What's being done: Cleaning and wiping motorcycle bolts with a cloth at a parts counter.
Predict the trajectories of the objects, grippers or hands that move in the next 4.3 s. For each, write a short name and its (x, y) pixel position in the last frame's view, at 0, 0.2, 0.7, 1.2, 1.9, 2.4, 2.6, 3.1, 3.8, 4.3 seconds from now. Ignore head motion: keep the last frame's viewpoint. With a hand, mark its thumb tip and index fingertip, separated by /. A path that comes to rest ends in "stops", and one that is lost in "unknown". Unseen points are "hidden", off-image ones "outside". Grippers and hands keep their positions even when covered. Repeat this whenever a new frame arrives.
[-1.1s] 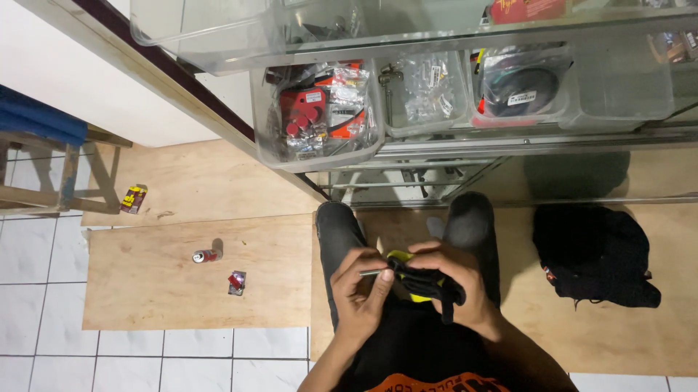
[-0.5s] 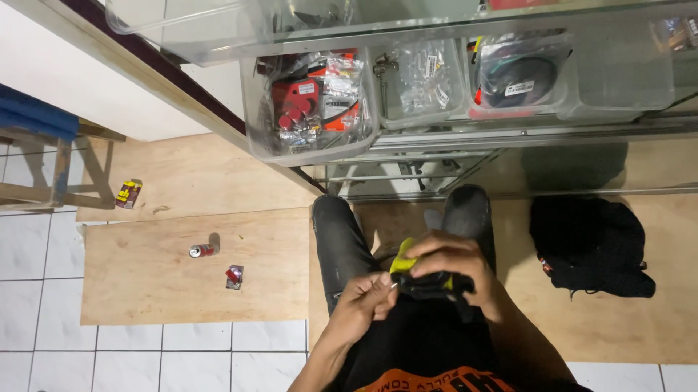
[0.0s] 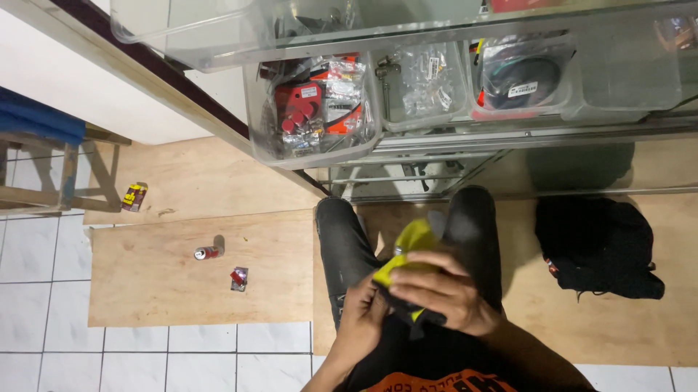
yellow and black cloth: (406, 267) (440, 225) (437, 257) (434, 289) (441, 261) (424, 261) (441, 252) (419, 249) (438, 303) (481, 264)
long silver bolt: (395, 261) (401, 271) (377, 256) (403, 262) (412, 264) (412, 261) (408, 259) (426, 262) (421, 299) (392, 265)
left hand: (392, 283)/(396, 292) (397, 284)/(405, 292) (370, 269)/(386, 278) (400, 278)/(413, 277) (405, 281)/(418, 287) (403, 280)/(418, 289) (402, 277)/(414, 290) (424, 279)/(429, 288) (417, 301)/(415, 288) (383, 282)/(380, 284)
right hand: (406, 300)/(398, 276) (432, 243)/(428, 220) (439, 264)/(435, 239) (433, 287)/(427, 259) (437, 281)/(439, 265) (429, 280)/(430, 260) (436, 275)/(441, 254) (431, 263)/(428, 247) (420, 312)/(411, 274) (465, 283)/(444, 263)

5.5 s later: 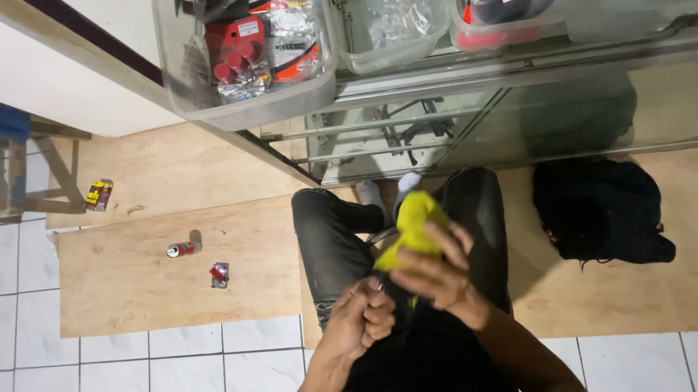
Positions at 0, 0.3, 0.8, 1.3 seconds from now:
yellow and black cloth: (412, 240) (416, 250) (397, 267) (404, 290)
left hand: (371, 282)/(367, 301) (372, 283)/(364, 305) (371, 277)/(366, 299) (387, 275)/(375, 271)
right hand: (405, 286)/(392, 273) (409, 289)/(401, 279) (403, 275)/(396, 248) (399, 281)/(394, 258)

